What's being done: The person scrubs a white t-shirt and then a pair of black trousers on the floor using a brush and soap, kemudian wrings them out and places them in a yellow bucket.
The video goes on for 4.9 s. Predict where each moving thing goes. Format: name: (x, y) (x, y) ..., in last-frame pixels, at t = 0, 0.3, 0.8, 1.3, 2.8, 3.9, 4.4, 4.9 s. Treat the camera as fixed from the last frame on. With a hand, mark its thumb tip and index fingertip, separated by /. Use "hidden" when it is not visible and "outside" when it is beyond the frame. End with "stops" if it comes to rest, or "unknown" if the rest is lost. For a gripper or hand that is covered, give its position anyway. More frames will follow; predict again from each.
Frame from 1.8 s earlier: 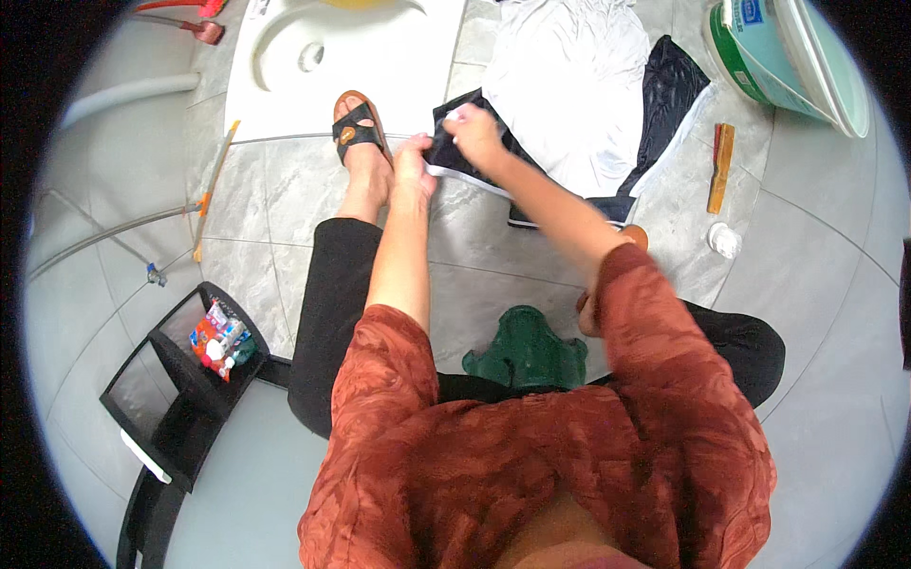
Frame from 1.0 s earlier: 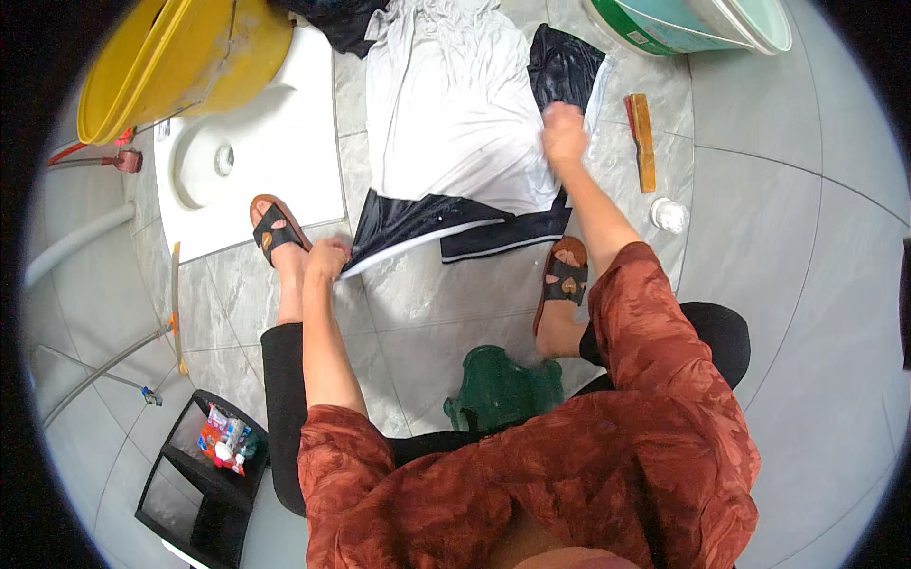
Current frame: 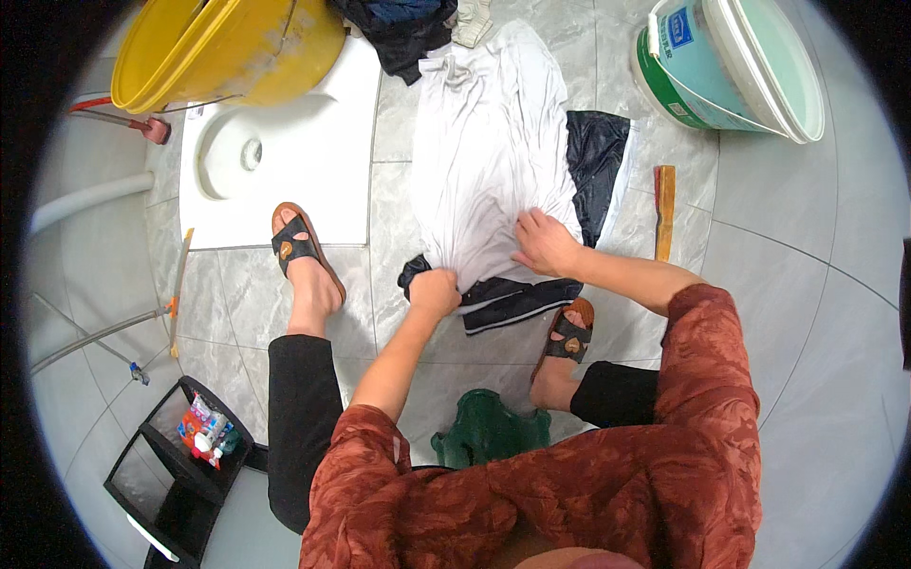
white t-shirt with dark sleeves: (495, 168) (497, 171) (499, 191) (497, 189) (499, 187) (502, 195) (505, 198) (503, 188)
left hand: (450, 290)/(446, 287) (458, 292)/(452, 290) (417, 176)/(403, 180) (439, 257)/(439, 269) (385, 227)/(381, 221) (392, 227)/(384, 233) (398, 225)/(406, 193) (402, 238)/(402, 214)
right hand: (518, 258)/(518, 233) (506, 161)/(506, 127) (695, 291)/(696, 289) (665, 296)/(671, 294) (542, 77)/(546, 69) (433, 143)/(421, 139) (459, 169)/(454, 164) (468, 107)/(470, 102)

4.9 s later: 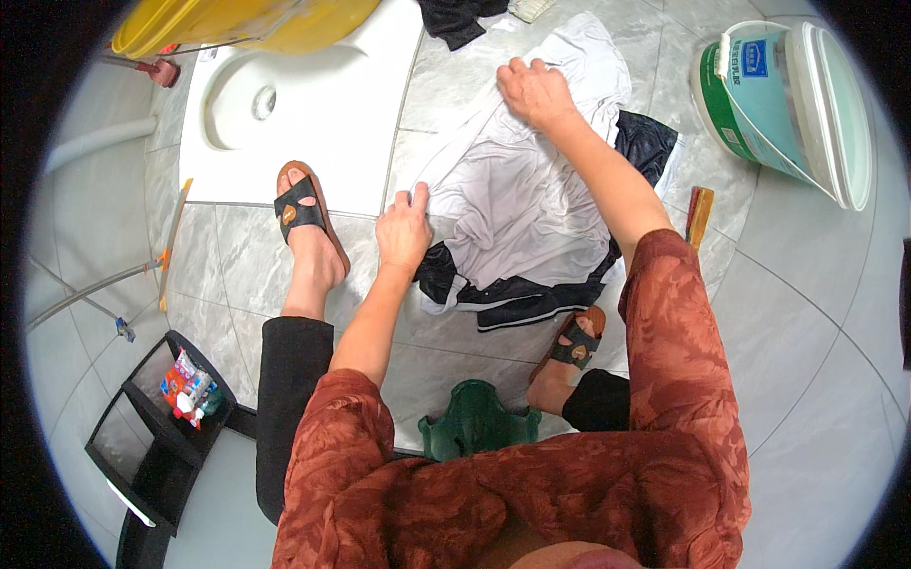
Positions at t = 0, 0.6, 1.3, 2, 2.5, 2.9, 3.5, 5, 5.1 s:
wooden scrubbing brush: (697, 220) (690, 238) (468, 205) (586, 90) (524, 140) (612, 90) (524, 166) (619, 146) (617, 157)
left hand: (416, 214)/(420, 189) (410, 244)/(405, 208) (419, 260)/(406, 223) (422, 244)/(410, 219) (462, 172)/(446, 170) (436, 235)/(425, 240) (434, 235)/(424, 237) (431, 233)/(424, 231) (430, 228)/(423, 227)
right hand: (509, 85)/(512, 80) (687, 192)/(707, 177) (413, 213)/(389, 203) (540, 71)/(528, 48) (488, 135)/(479, 104) (569, 70)/(549, 43) (465, 169)/(438, 153) (591, 114)/(608, 100) (593, 151)/(606, 132)

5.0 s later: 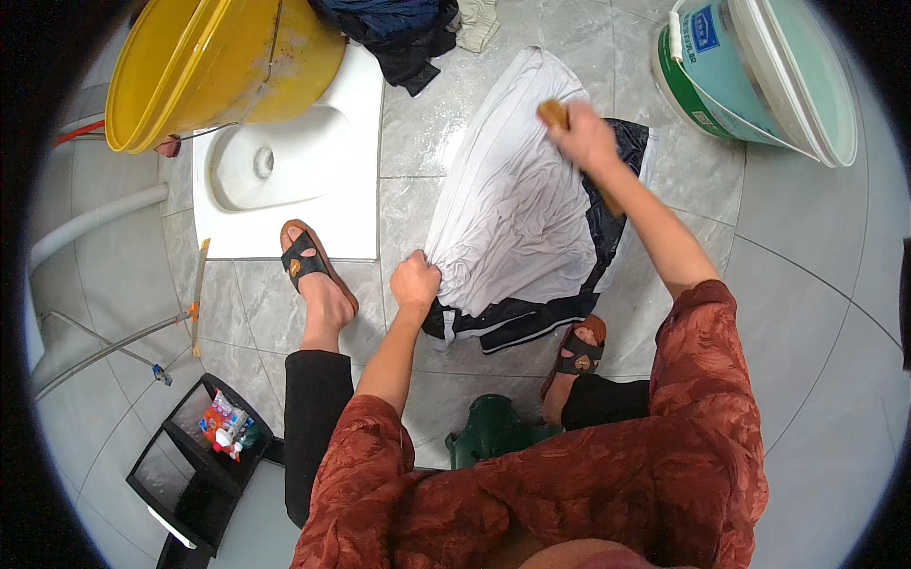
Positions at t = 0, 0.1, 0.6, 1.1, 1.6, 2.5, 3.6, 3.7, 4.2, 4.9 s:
white t-shirt with dark sleeves: (515, 202) (516, 204) (523, 220) (524, 200) (519, 199) (519, 206) (524, 197) (525, 196) (525, 201) (553, 180)
wooden scrubbing brush: (581, 156) (583, 167) (627, 145) (640, 85) (564, 159) (554, 178) (608, 89) (512, 180) (555, 177) (528, 211)
left hand: (427, 267)/(422, 266) (425, 263)/(420, 262) (423, 259)/(411, 245) (398, 183)/(393, 182) (456, 219)/(459, 206) (461, 198)/(469, 158) (427, 198)/(437, 184) (416, 204)/(428, 186) (433, 144)/(441, 131) (432, 140)/(425, 133)
right hand: (556, 127)/(571, 110) (567, 164)/(576, 141) (597, 128)/(599, 111) (627, 27)/(637, 30) (536, 154)/(522, 122) (530, 182)/(502, 160) (566, 68)/(556, 49) (485, 150)/(475, 139) (534, 169)/(501, 154) (508, 209)/(477, 197)

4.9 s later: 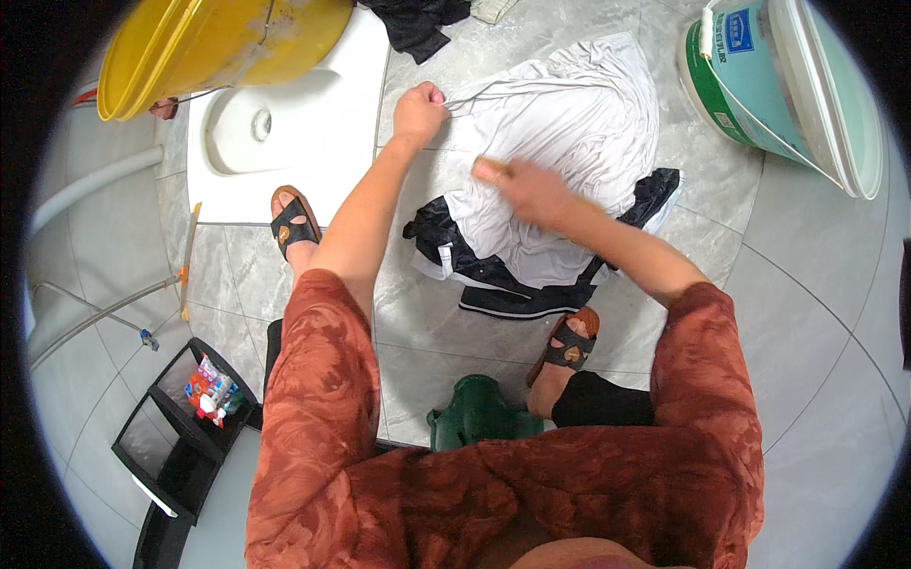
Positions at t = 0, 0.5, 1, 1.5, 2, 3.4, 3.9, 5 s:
white t-shirt with dark sleeves: (562, 164) (543, 168) (528, 184) (525, 182) (548, 159) (524, 173) (524, 184) (528, 150)
wooden scrubbing brush: (532, 193) (489, 210) (563, 52) (584, 79) (502, 250) (641, 132) (553, 305) (585, 208)
left hand: (438, 111)/(432, 103) (401, 146)/(396, 148) (393, 171)/(395, 170) (404, 73)/(407, 75) (464, 268)/(444, 273) (392, 216)/(379, 219) (457, 328)/(470, 305) (443, 277)/(443, 272)
right hand: (512, 189)/(480, 173) (475, 215)/(457, 178) (563, 56)/(553, 29) (585, 76)/(573, 49) (479, 237)/(463, 225) (597, 101)/(591, 71) (494, 283)/(507, 268) (526, 198)/(498, 188)

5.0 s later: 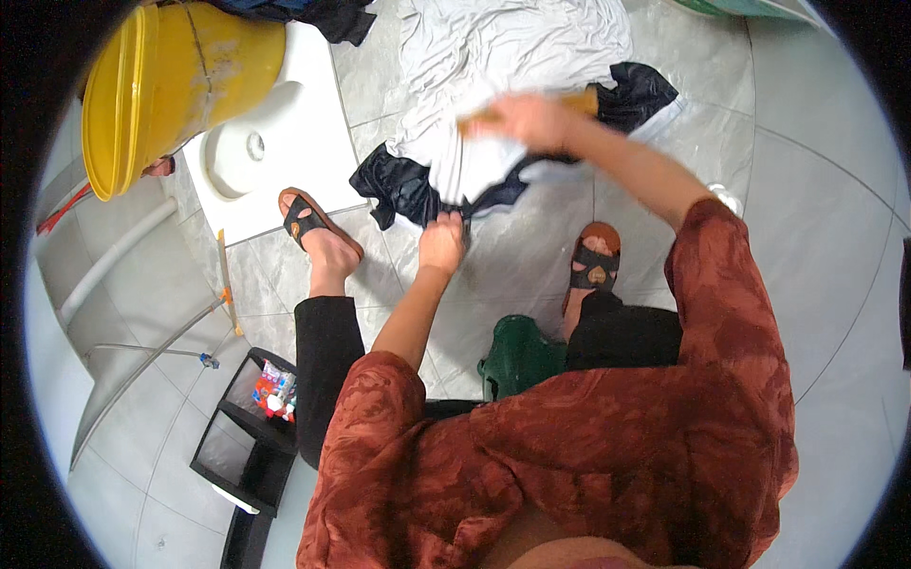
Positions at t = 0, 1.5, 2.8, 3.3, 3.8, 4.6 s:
wooden scrubbing brush: (530, 114) (648, 154) (618, 170) (618, 170) (592, 157) (558, 79)
right hand: (504, 130)/(471, 128) (619, 136)/(639, 98) (714, 196)/(730, 180) (526, 42)/(501, 18) (587, 131)/(579, 97) (558, 63)/(527, 43)

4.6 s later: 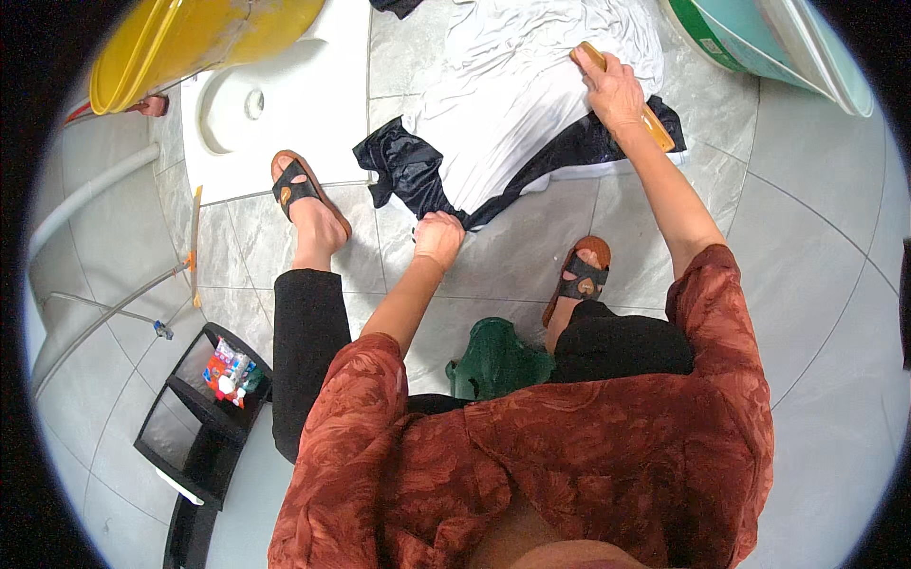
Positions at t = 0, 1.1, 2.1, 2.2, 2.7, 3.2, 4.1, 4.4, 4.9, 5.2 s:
white t-shirt with dark sleeves: (520, 97) (515, 99) (512, 97) (515, 96) (519, 107) (513, 113) (515, 115) (512, 109) (528, 111) (534, 103)
wooden scrubbing brush: (626, 97) (572, 51) (697, 124) (694, 131) (666, 223) (718, 129) (674, 123) (628, 126) (648, 90) (554, 155)
left hand: (444, 230)/(439, 227) (456, 235)/(447, 225) (453, 247)/(451, 231) (467, 243)/(466, 219) (502, 222)/(501, 218) (474, 247)/(472, 245) (476, 248)/(476, 247) (496, 233)/(498, 222) (466, 199)/(462, 187) (477, 221)/(474, 206)
right hand: (588, 82)/(565, 57) (537, 41)/(525, 27) (636, 93)/(624, 64) (626, 101)/(620, 73) (606, 207)/(611, 181) (619, 96)/(616, 77) (596, 104)/(584, 85) (557, 119)/(545, 97) (574, 83)/(563, 66) (495, 148)/(499, 153)

